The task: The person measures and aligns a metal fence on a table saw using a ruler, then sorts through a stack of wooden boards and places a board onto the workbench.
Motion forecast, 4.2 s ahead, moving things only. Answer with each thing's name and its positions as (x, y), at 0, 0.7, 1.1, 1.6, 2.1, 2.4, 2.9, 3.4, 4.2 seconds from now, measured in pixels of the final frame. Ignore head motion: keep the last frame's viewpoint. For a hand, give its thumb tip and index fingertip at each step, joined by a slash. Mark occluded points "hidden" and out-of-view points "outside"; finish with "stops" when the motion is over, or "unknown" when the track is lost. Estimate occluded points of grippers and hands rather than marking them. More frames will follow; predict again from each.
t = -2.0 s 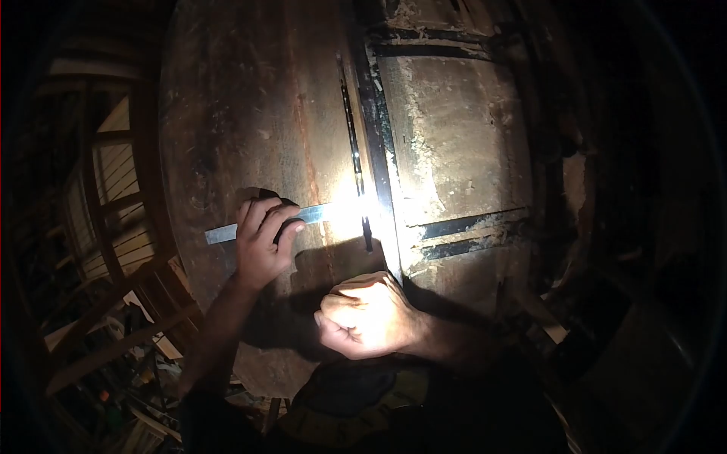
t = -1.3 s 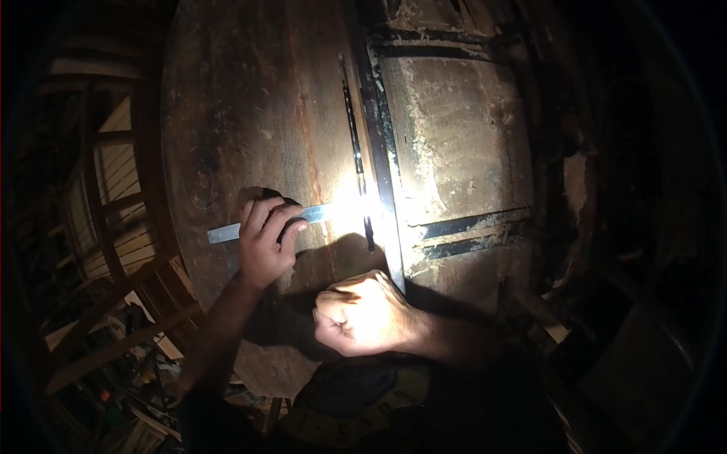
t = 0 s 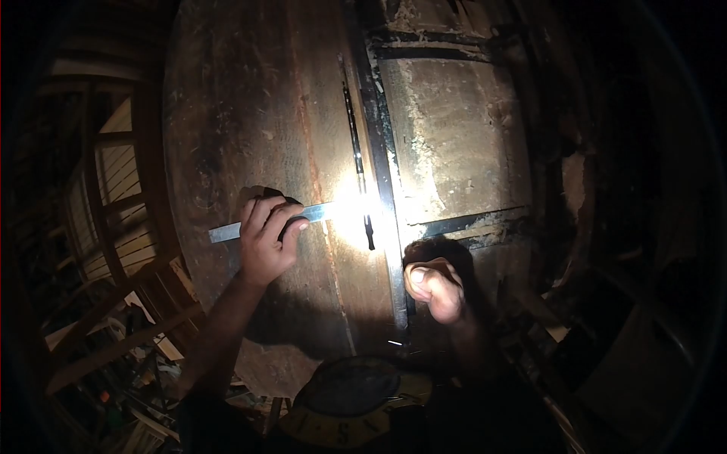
dark metal clamp handle: hidden hidden hidden (547, 236) (552, 256) (561, 270) stops
right hand: (417, 275)/(432, 292) (423, 276)/(434, 293) (530, 245)/(522, 250) (530, 236)/(536, 209) (544, 230)/(562, 223) (444, 276)/(455, 298) (412, 300)/(429, 320) (429, 292)/(441, 311) outside

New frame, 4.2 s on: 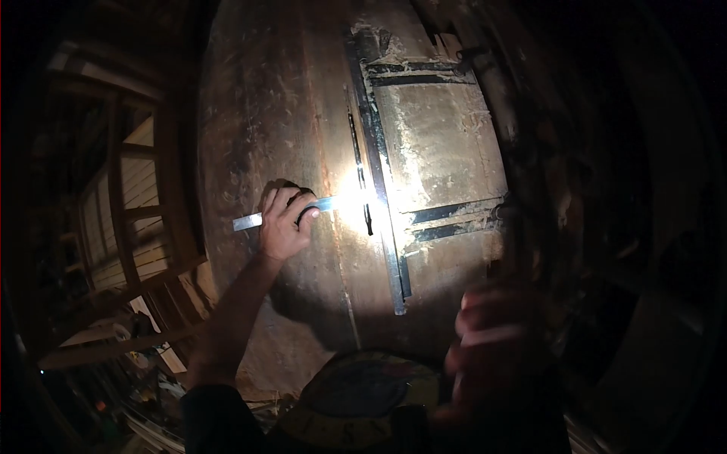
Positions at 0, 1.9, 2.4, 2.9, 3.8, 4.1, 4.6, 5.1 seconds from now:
black flashlight: hidden hidden hidden hidden (408, 395) (412, 377) (407, 364) (407, 362)

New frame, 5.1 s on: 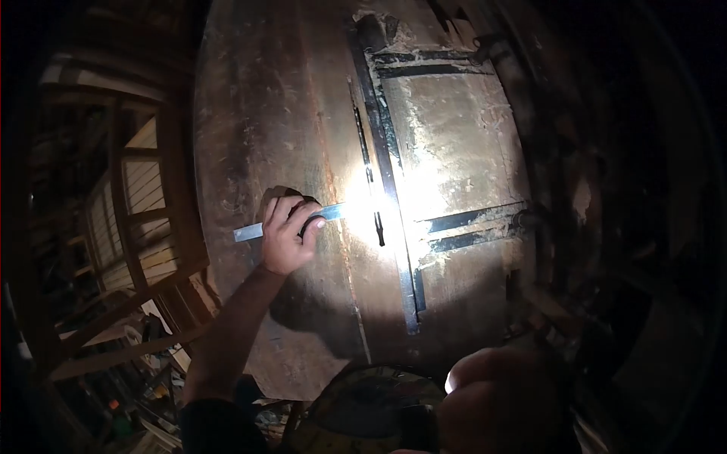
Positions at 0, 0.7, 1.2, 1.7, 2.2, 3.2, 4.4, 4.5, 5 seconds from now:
right hand: (454, 436)/(460, 417) (425, 280)/(438, 297) (435, 273)/(443, 296) (418, 277)/(429, 297) (425, 271)/(430, 290) (430, 259)/(436, 281) (427, 256)/(437, 279) (426, 256)/(435, 279) (418, 261)/(427, 281)

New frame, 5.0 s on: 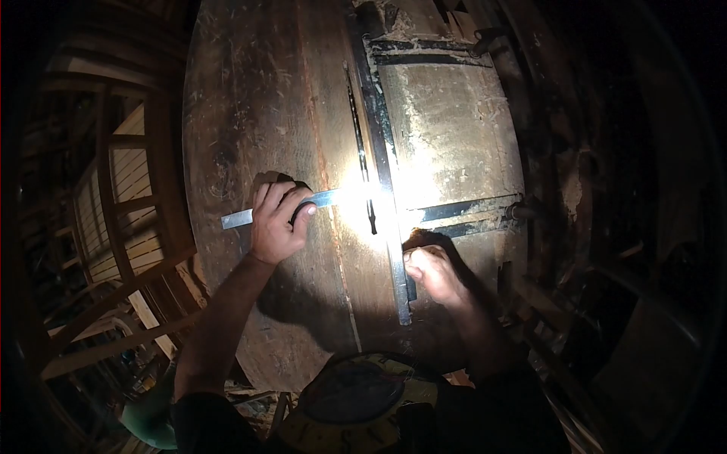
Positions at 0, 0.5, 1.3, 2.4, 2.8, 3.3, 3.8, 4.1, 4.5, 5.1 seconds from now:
dark metal clamp handle: (529, 211) (529, 211) (529, 211) (529, 211) (545, 218) (544, 219) stops
right hand: (412, 250)/(421, 271) (419, 244)/(426, 269) (415, 246)/(426, 268) (554, 195)/(558, 182) (552, 224)/(561, 202) (559, 227)/(566, 191) (468, 275)/(475, 284) (418, 292)/(423, 302) (428, 270)/(436, 285) (455, 275)/(465, 288)

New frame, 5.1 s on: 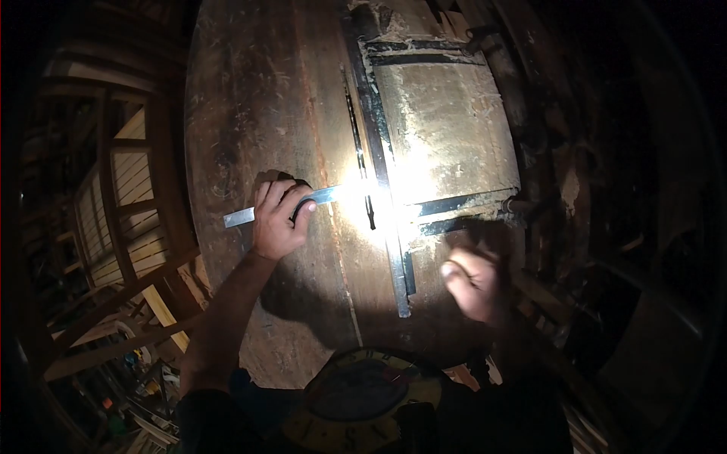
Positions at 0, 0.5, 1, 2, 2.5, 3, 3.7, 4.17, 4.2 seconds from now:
right hand: (451, 266)/(462, 278) (535, 194)/(545, 179) (549, 224)/(550, 188) (555, 223)/(544, 190) (554, 213)/(553, 197) (540, 205)/(555, 210) (423, 289)/(433, 300) (434, 260)/(442, 275) (425, 265)/(436, 279)

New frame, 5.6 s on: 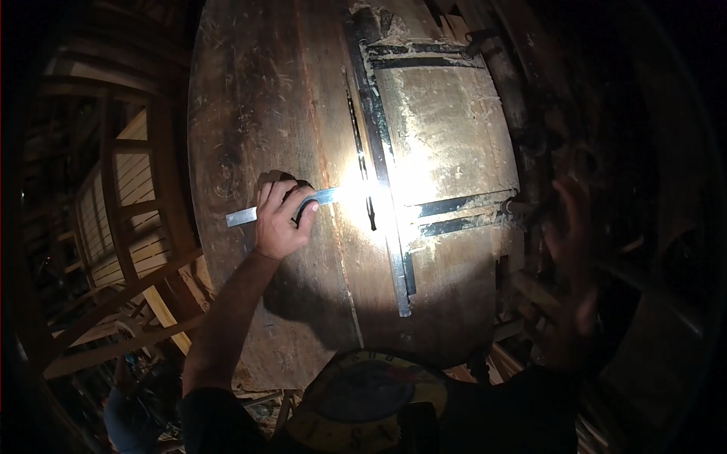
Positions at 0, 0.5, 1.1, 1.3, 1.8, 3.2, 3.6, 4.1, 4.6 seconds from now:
right hand: (548, 211)/(559, 182) (545, 208)/(555, 177) (534, 203)/(555, 171) (533, 193)/(528, 160) (545, 188)/(545, 183) (524, 189)/(519, 181) (548, 179)/(545, 184) (384, 273)/(386, 225) (331, 228)/(340, 209)

